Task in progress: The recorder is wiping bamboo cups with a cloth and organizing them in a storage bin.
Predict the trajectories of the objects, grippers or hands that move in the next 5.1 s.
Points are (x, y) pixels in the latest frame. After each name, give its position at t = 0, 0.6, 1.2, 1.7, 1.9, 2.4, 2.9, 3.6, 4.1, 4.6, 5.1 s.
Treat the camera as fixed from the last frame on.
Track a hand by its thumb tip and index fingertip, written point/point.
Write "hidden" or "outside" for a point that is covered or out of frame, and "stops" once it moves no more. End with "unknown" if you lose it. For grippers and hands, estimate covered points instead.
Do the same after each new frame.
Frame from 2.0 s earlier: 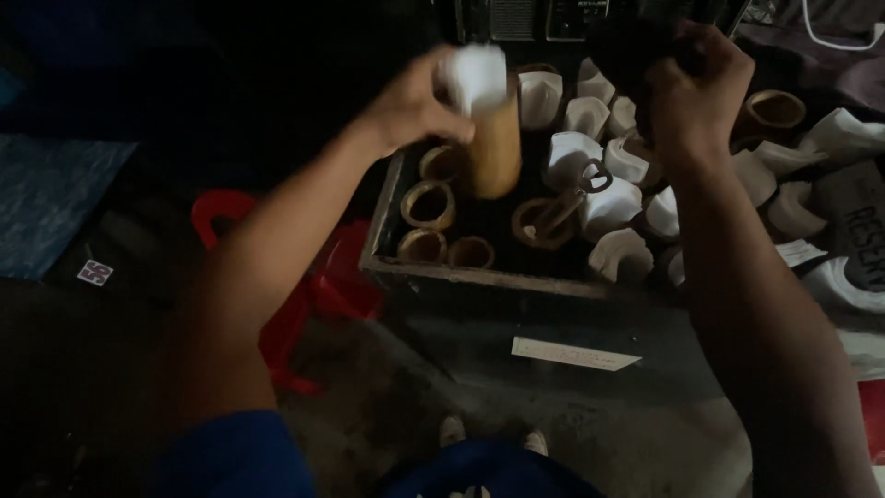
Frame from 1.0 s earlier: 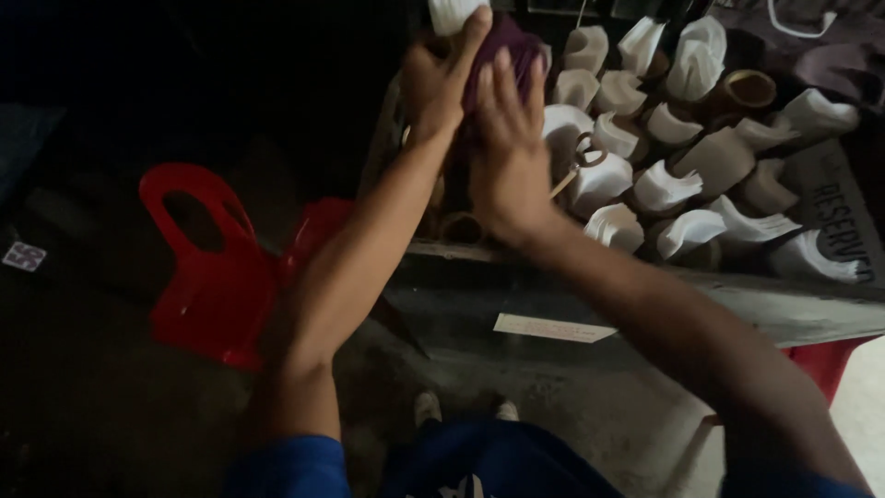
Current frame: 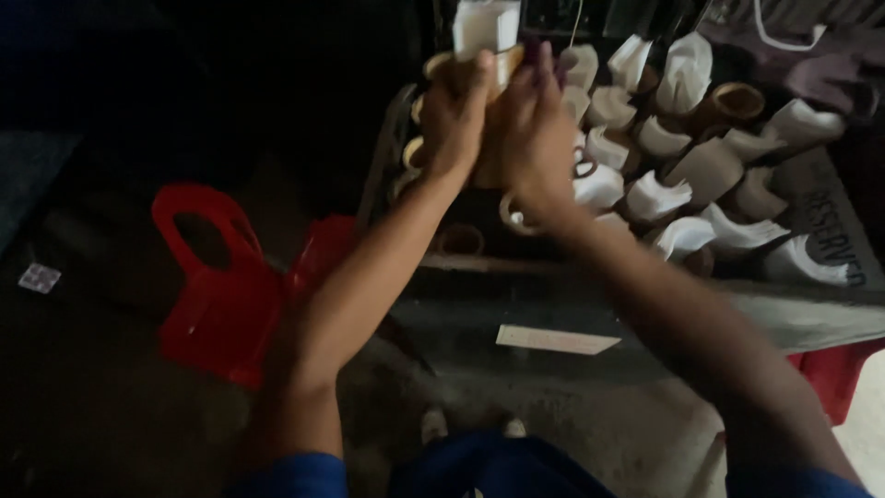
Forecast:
bamboo cup with white napkins: (495, 97) (487, 109) (483, 108) (480, 107) (484, 115) (489, 103) (472, 92) (484, 104) (477, 144) (476, 156) (467, 172)
dark purple cloth: (541, 62) (538, 73) (524, 47) (522, 97) (531, 70) (522, 81) (522, 104) (522, 89) (543, 93) (562, 81) (558, 84)
left hand: (483, 65)/(480, 72) (461, 62)/(461, 58) (462, 63)/(468, 85) (436, 60)/(461, 45) (463, 69)/(458, 71) (481, 77)/(463, 58) (453, 62)/(426, 41) (483, 77)/(466, 57) (485, 168)/(461, 90) (475, 181)/(465, 102) (455, 204)/(466, 129)
right hand: (509, 97)/(522, 81) (525, 73)/(501, 79) (509, 54)/(504, 67) (526, 42)/(491, 61) (528, 62)/(508, 91) (530, 46)/(511, 64) (520, 88)/(505, 109) (524, 67)/(512, 69) (565, 69)/(554, 78) (590, 58)/(579, 65) (588, 59)/(580, 72)

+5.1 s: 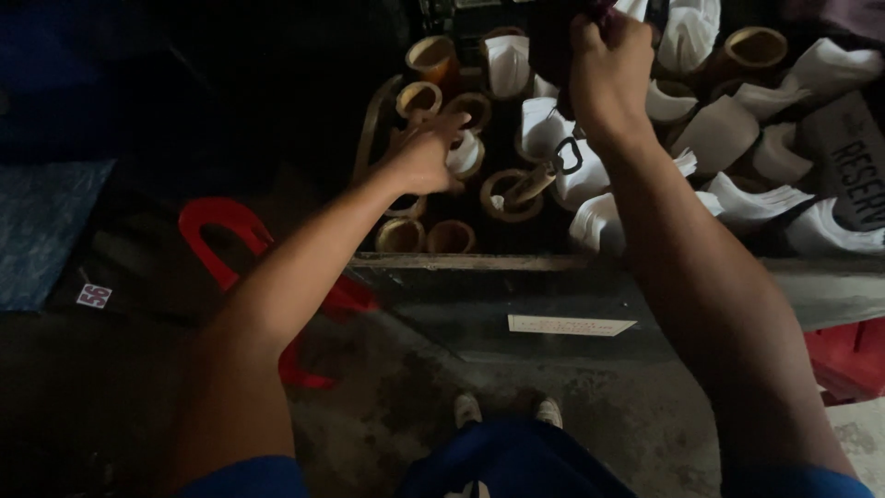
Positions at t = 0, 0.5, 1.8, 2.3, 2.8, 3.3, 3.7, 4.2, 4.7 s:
bamboo cup with white napkins: (463, 159) (465, 183) (441, 171) stops
dark purple cloth: (556, 48) (567, 42) (594, 35) (638, 17) (490, 53) (479, 51) (502, 92) (480, 67) (477, 64)
wide bamboo cup: (512, 198) (512, 198) (538, 208) (500, 181) (455, 144) (446, 153) (453, 138) (448, 117) (429, 104)
wooden-handled bottle opener: (545, 174) (545, 174) (545, 174) (504, 95) (459, 25) (450, 27) (461, 27) (436, 14) (412, 17)
left hand: (462, 190)/(467, 109) (443, 216)/(468, 156) (522, 238)/(516, 180) (510, 175)/(502, 131) (472, 53)/(444, 6) (463, 47)/(431, 11) (452, 63)/(437, 10) (454, 59)/(434, 25) (449, 66)/(441, 38)
right hand: (586, 16)/(580, 30) (594, 17)/(592, 29) outside/(625, 1) outside (473, 94)/(488, 46) (464, 92)/(480, 43) (507, 47)/(470, 80) (450, 105)/(487, 33) (446, 107)/(477, 34)

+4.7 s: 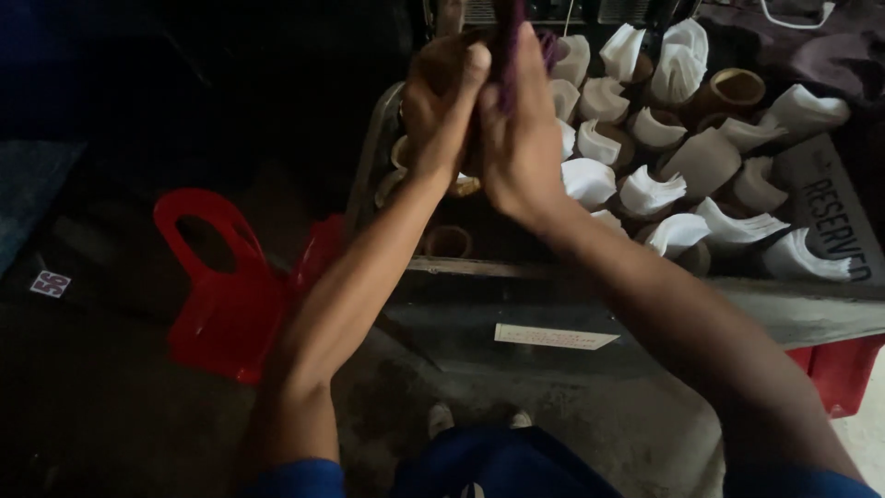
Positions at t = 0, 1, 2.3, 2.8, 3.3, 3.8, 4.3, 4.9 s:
dark purple cloth: (520, 62) (545, 82) (616, 53) (609, 60) (560, 171) (529, 205) (543, 194) (556, 187)
wide bamboo cup: (470, 97) (499, 121) (518, 173) (493, 207) (497, 203) (493, 200) (473, 225) (473, 225)
wooden-handled bottle opener: (451, 17) hidden (457, 81) stops
small empty bamboo cup: (447, 243) (447, 243) (447, 243) (447, 243) (447, 207) (447, 166) (471, 147) hidden
left hand: (484, 66)/(471, 41) (479, 68)/(453, 36) (518, 201)/(514, 117) (484, 243)/(499, 170) (457, 239)/(471, 178) (448, 150)/(430, 100) (482, 137)/(464, 102) (508, 185)/(501, 180)
right hand: (486, 101)/(523, 35) (556, 58)/(511, 80) (696, 6)/(652, 34) (675, 20)/(638, 45) (535, 173)/(533, 141) (496, 218)/(527, 197) (539, 216)/(536, 212) (551, 182)/(542, 166)

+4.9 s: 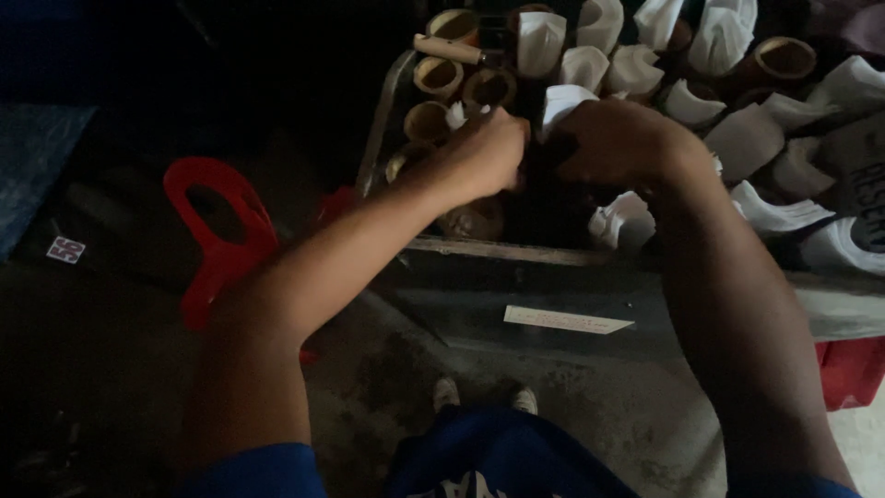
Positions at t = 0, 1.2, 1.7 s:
left hand: (515, 167)/(508, 162) (487, 198)/(497, 183) (538, 206)/(540, 199)
right hand: (561, 167)/(552, 148) (564, 162)/(567, 148) (577, 148)/(574, 127)

